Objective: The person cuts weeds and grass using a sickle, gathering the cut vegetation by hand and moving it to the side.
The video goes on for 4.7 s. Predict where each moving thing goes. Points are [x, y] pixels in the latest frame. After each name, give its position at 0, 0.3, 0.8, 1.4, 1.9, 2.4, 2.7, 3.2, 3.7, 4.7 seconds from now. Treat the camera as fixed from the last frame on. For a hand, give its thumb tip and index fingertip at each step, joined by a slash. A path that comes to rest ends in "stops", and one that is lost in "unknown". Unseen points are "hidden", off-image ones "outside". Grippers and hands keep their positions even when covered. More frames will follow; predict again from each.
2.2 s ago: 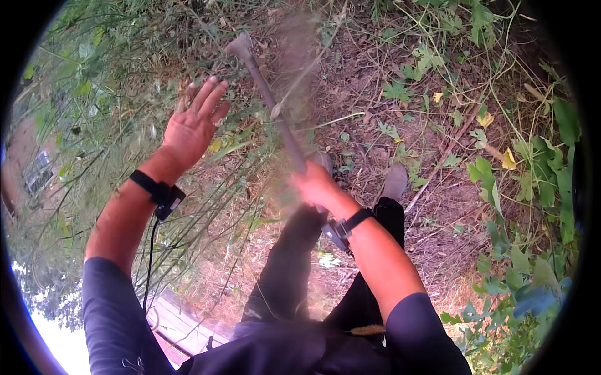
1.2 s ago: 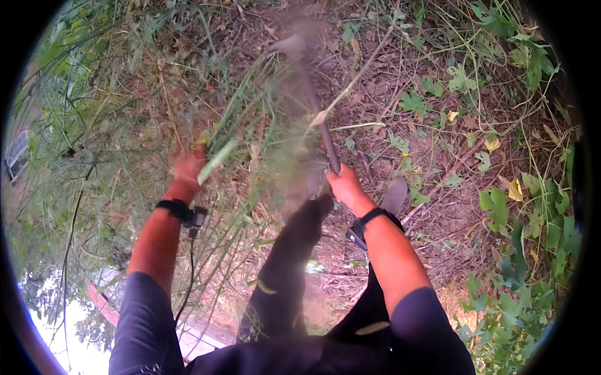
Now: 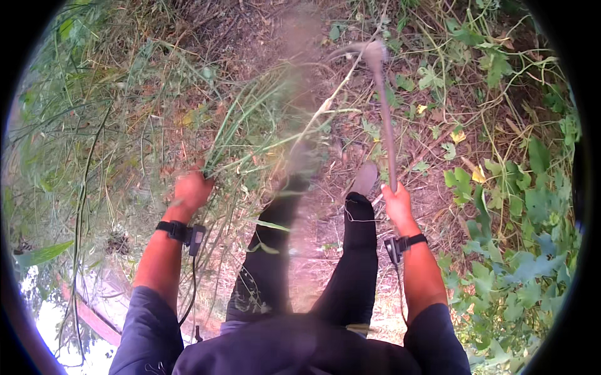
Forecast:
long-handled sickle: [385, 108] [453, 111] [433, 97] [468, 237] [397, 188] [342, 143] [327, 99] [359, 169] [244, 180] [382, 175]
bundle of long green weeds: [216, 159] [201, 151] [255, 214] [241, 217] [234, 213] [227, 223] [228, 223] [220, 243] [226, 233] [232, 213]
left hand: [208, 179]/[200, 164] [190, 175]/[180, 161] [257, 251]/[238, 239] [226, 242]/[221, 231] [217, 237]/[216, 229] [218, 244]/[214, 237] [215, 249]/[214, 243] [207, 267]/[205, 261] [216, 245]/[216, 236] [219, 232]/[217, 216]
right hand: [384, 185]/[386, 185] [426, 193]/[427, 200] [431, 185]/[436, 184] [446, 297]/[453, 296] [390, 260]/[394, 262] [349, 197]/[353, 195] [343, 170]/[349, 172] [375, 233]/[380, 235] [298, 225]/[302, 217] [415, 236]/[419, 233]

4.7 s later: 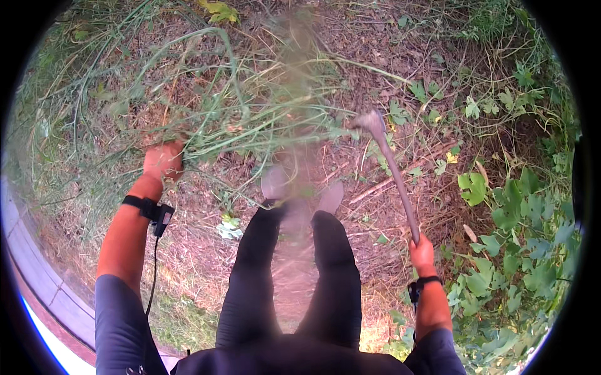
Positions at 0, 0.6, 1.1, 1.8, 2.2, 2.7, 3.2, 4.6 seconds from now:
long-handled sickle: [391, 164] [308, 90] [299, 57] [254, 99] [272, 60] [287, 61] [318, 86] [413, 137]
bundle of long green weeds: [202, 142] [186, 139] [163, 175] [165, 92] [169, 112] [177, 133] [183, 138] [161, 303]
left hand: [173, 161]/[179, 139] [157, 163]/[164, 146] [136, 199]/[141, 186] [147, 84]/[153, 78] [141, 107]/[145, 101] [154, 138]/[157, 134] [160, 144]/[163, 140] [193, 348]/[191, 346]
right hand: [411, 237]/[414, 235] [334, 157]/[338, 155] [292, 131]/[294, 136] [306, 166]/[314, 161] [301, 116]/[307, 113] [317, 120]/[324, 119] [351, 154]/[354, 153] [420, 223]/[424, 224]

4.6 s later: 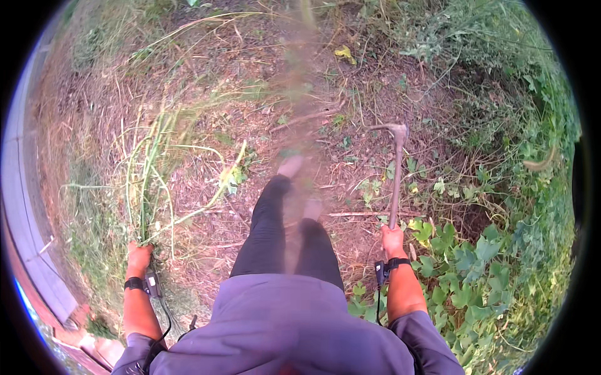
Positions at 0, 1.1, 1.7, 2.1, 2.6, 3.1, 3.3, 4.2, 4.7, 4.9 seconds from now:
long-handled sickle: [398, 171] [386, 170] [369, 183] [399, 206] [398, 191] [365, 117] [353, 100] [348, 112] [343, 69] [327, 55]
bundle of long green weeds: [155, 187] [91, 273] hidden hidden hidden hidden hidden hidden hidden hidden
left hand: [149, 246]/[147, 244] [102, 308]/[95, 305] [145, 241]/[140, 233] [213, 195]/[211, 185] [374, 149]/[380, 138] [284, 119]/[288, 106] [293, 132]/[284, 126] [274, 74]/[274, 80] [264, 59]/[264, 61] [279, 48]/[277, 49]
right hand: [383, 224]/[385, 228] [374, 222]/[378, 225] [347, 243]/[351, 248] [367, 250]/[368, 254] [373, 242]/[374, 247] [357, 170]/[360, 173] [349, 147]/[352, 150] [345, 161]/[349, 162] [320, 88]/[319, 94] [303, 77]/[303, 83]

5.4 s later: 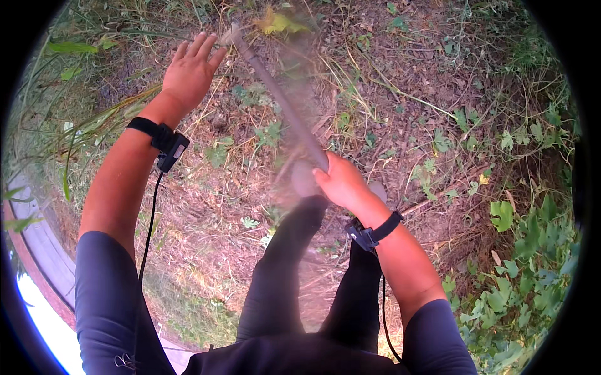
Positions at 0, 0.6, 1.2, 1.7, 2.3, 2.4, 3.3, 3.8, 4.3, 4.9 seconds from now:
long-handled sickle: [276, 92] [283, 101] [292, 66] [409, 159] [473, 200] [480, 210] [442, 289] [512, 227] [556, 146] hidden
bunch of yellowish grass stalks: [127, 108] [168, 76] [228, 79] [259, 193] [270, 325] [262, 335] hidden hidden hidden hidden
left hand: [195, 70]/[217, 46] [196, 69]/[217, 41] [214, 106]/[211, 101] [247, 215]/[243, 213] [269, 329]/[270, 324] [263, 338]/[263, 332] [254, 362]/[250, 357] [227, 347]/[216, 334] [441, 354]/[442, 305] unknown
right hand: [315, 171]/[320, 160] [326, 179]/[332, 173] [313, 113]/[319, 115] [421, 247]/[427, 252] [461, 268]/[465, 270] [463, 273]/[467, 275] [413, 317]/[418, 315] [472, 284]/[472, 284] [528, 231]/[519, 231] unknown

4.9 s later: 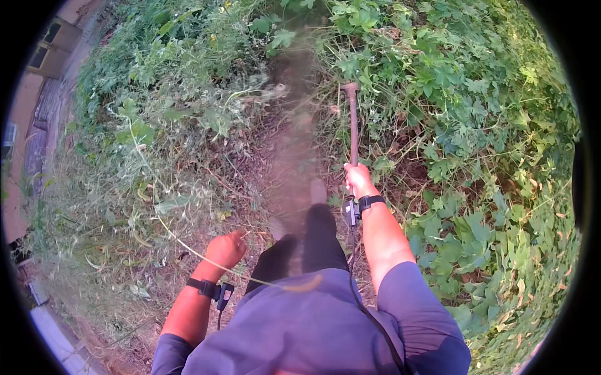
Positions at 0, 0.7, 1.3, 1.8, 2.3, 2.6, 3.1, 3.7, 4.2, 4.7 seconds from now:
long-handled sickle: [354, 124] [365, 124] [322, 128] [338, 92] [283, 94] [277, 98] [300, 111] [286, 134] [282, 140] [292, 124]
bunch of leafy grey-green weeds: hidden [243, 69] [243, 69] [208, 96] [214, 134] [217, 144] [206, 164] [208, 154] [212, 139] [229, 151]
left hand: [243, 245]/[240, 234] [276, 133]/[270, 126] [273, 55]/[278, 51] [205, 99]/[203, 98] [214, 140]/[211, 142] [215, 150]/[212, 146] [204, 171]/[202, 171] [206, 167]/[203, 157] [265, 142]/[262, 115] [238, 165]/[236, 163]
right hand: [345, 164]/[347, 168] [360, 143]/[362, 148] [344, 185]/[349, 190] [353, 168]/[358, 169] [288, 131]/[294, 133] [282, 125]/[287, 129] [307, 148]/[310, 150] [299, 167]/[301, 171] [298, 175]/[302, 177] [303, 159]/[305, 165]

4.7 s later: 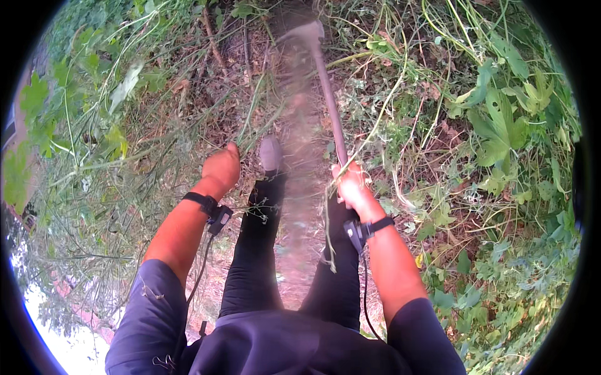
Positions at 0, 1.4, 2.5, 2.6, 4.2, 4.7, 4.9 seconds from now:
long-handled sickle: [329, 94] [224, 129] [275, 104] [277, 99] [210, 185] [238, 163] [262, 150]
bunch of leafy grey-green weeds: [211, 150] [147, 152] [202, 142] [206, 140] hidden hidden hidden
left hand: [230, 160]/[228, 154] [191, 146]/[201, 129] [203, 160]/[201, 156] [203, 159]/[201, 155] [150, 198]/[147, 176] [145, 188]/[138, 178] [145, 188]/[141, 179]
right hand: [334, 168]/[336, 172] [259, 186]/[263, 184] [303, 160]/[308, 157] [303, 153]/[308, 150] [231, 234]/[236, 235] [245, 208]/[250, 208] [274, 200]/[279, 198]

